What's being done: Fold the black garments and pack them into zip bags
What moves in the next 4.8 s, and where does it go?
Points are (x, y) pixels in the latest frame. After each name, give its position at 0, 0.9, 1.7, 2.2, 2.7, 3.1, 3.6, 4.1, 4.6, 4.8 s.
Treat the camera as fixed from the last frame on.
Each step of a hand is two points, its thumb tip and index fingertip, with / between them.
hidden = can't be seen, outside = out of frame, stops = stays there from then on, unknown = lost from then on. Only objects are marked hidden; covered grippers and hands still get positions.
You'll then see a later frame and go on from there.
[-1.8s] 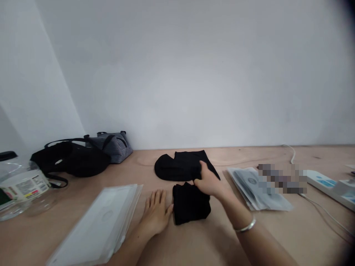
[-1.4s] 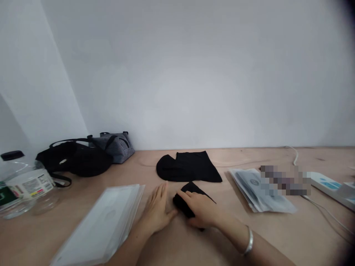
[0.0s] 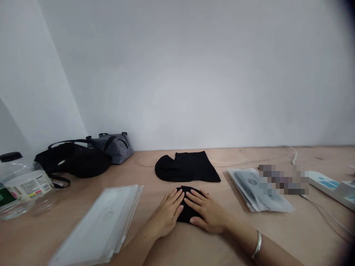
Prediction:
black balaclava: (190, 204) (202, 202) (202, 205) (205, 212) (196, 234) (198, 229) (192, 217) (194, 216) (192, 212) (192, 209)
frosted zip bag with logo: (100, 225) (98, 226) (173, 212) (174, 210) (184, 202) (186, 201) (190, 196) (190, 197) (191, 201) (191, 200)
left hand: (182, 206)/(186, 193) (122, 199)/(118, 209) (186, 198)/(189, 204) (189, 193)/(191, 200) (199, 207)/(201, 209) (194, 234)/(199, 213) (190, 232)/(198, 210) (186, 226)/(196, 212) (178, 216)/(186, 205) (177, 209)/(183, 198)
right hand: (192, 221)/(184, 199) (200, 226)/(194, 193) (198, 212)/(191, 197) (193, 220)/(184, 200) (203, 247)/(196, 216) (212, 251)/(194, 208) (203, 228)/(196, 209) (213, 224)/(197, 211) (213, 220)/(202, 201) (211, 220)/(201, 197)

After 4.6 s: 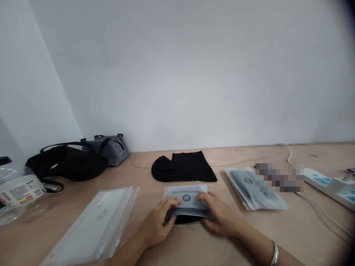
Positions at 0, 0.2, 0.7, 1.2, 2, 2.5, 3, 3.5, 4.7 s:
frosted zip bag with logo: (186, 202) (187, 202) (188, 202) (186, 200) (187, 199) (186, 197) (249, 184) stops
black balaclava: (184, 167) (184, 167) (184, 167) (184, 167) (184, 167) (184, 167) (184, 167) (182, 167) (185, 219)
left hand: (173, 218)/(182, 207) (172, 211)/(179, 200) (154, 217)/(162, 219) (159, 213)/(158, 224) (182, 214)/(181, 193) (159, 189)/(167, 183) (168, 193)/(173, 191) (169, 190)/(172, 179) (176, 230)/(180, 205)
right hand: (208, 221)/(197, 202) (206, 221)/(197, 197) (162, 225)/(163, 219) (202, 219)/(204, 224) (189, 224)/(178, 198) (202, 208)/(182, 198) (236, 180)/(234, 170) (205, 182)/(202, 180) (201, 217)/(196, 197)

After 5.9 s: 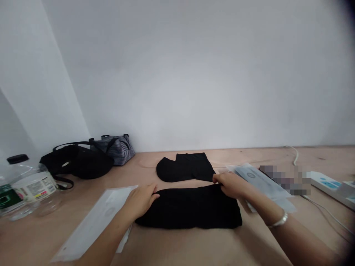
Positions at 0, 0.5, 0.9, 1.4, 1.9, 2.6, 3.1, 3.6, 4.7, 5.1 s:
black balaclava: (190, 208) (187, 203) (186, 203) (191, 201) (205, 201) (191, 202) (186, 202) (190, 201) (191, 208) (195, 203)
left hand: (157, 194)/(155, 196) (168, 193)/(168, 186) (161, 201)/(159, 187) (157, 196)/(157, 181) (200, 211)/(202, 200) (182, 232)/(169, 191) (184, 225)/(178, 187) (187, 225)/(190, 200) (187, 208)/(186, 191) (171, 193)/(171, 186)
right hand: (227, 186)/(215, 185) (202, 197)/(199, 188) (183, 206)/(182, 191) (178, 212)/(176, 193) (221, 201)/(222, 185) (187, 185)/(191, 168) (198, 220)/(183, 194) (202, 214)/(192, 204) (192, 219)/(186, 195) (193, 212)/(199, 192)

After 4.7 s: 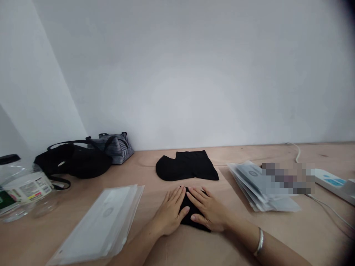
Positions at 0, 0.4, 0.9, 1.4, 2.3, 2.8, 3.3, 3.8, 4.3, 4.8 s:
black balaclava: (192, 208) (197, 202) (201, 201) (204, 197) (204, 207) (199, 225) (195, 226) (192, 217) (191, 211) (191, 211)
frosted zip bag with logo: (100, 224) (100, 224) (104, 222) (162, 216) (173, 214) (174, 205) (185, 196) (185, 194) (187, 194) (187, 197)
left hand: (188, 208)/(187, 190) (172, 193)/(171, 185) (120, 205)/(115, 215) (176, 199)/(176, 205) (187, 198)/(190, 206) (193, 204)/(197, 208) (191, 235)/(196, 208) (190, 243)/(194, 205) (184, 222)/(190, 204) (183, 222)/(190, 208)
right hand: (193, 219)/(186, 194) (194, 212)/(200, 190) (202, 230)/(195, 192) (200, 206)/(195, 189) (195, 223)/(190, 197) (194, 216)/(188, 206) (208, 252)/(193, 207) (204, 236)/(194, 202) (206, 222)/(196, 203) (209, 213)/(200, 211)

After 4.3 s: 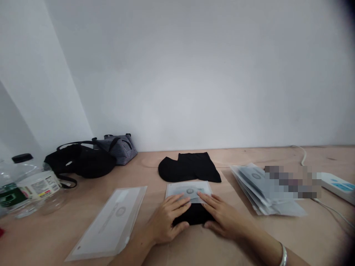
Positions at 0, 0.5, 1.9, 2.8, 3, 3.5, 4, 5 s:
frosted zip bag with logo: (189, 196) (189, 198) (189, 199) (194, 198) (198, 189) (257, 177) stops
black balaclava: (190, 168) (190, 168) (190, 168) (190, 168) (190, 168) (190, 168) (189, 167) (191, 207)
left hand: (186, 223)/(192, 205) (185, 223)/(192, 210) (165, 210)/(162, 223) (184, 203)/(184, 189) (173, 192)/(175, 183) (183, 199)/(181, 191) (179, 184)/(179, 178) (185, 222)/(182, 199)
right hand: (208, 224)/(198, 205) (211, 216)/(203, 213) (205, 214)/(205, 219) (206, 214)/(185, 200) (211, 198)/(192, 187) (237, 175)/(238, 165) (207, 178)/(203, 178) (202, 224)/(196, 199)

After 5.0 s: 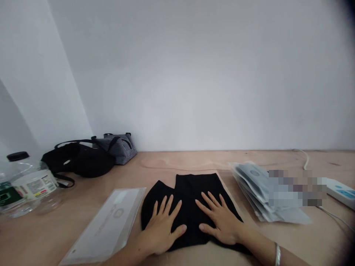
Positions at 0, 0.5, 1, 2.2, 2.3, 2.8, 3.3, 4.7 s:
black balaclava: (191, 213) (190, 220) (195, 216) (187, 199) (189, 200) (193, 201) (204, 200) (189, 207)
left hand: (185, 227)/(182, 202) (155, 257)/(164, 248) (158, 210)/(160, 215) (165, 193)/(163, 183) (161, 195)/(159, 184) (155, 199)/(158, 182) (193, 206)/(196, 196) (186, 228)/(186, 190)
right hand: (202, 230)/(196, 203) (234, 264)/(230, 250) (240, 220)/(221, 211) (188, 202)/(188, 188) (182, 204)/(181, 190) (176, 216)/(176, 195) (220, 199)/(221, 184) (203, 229)/(189, 195)

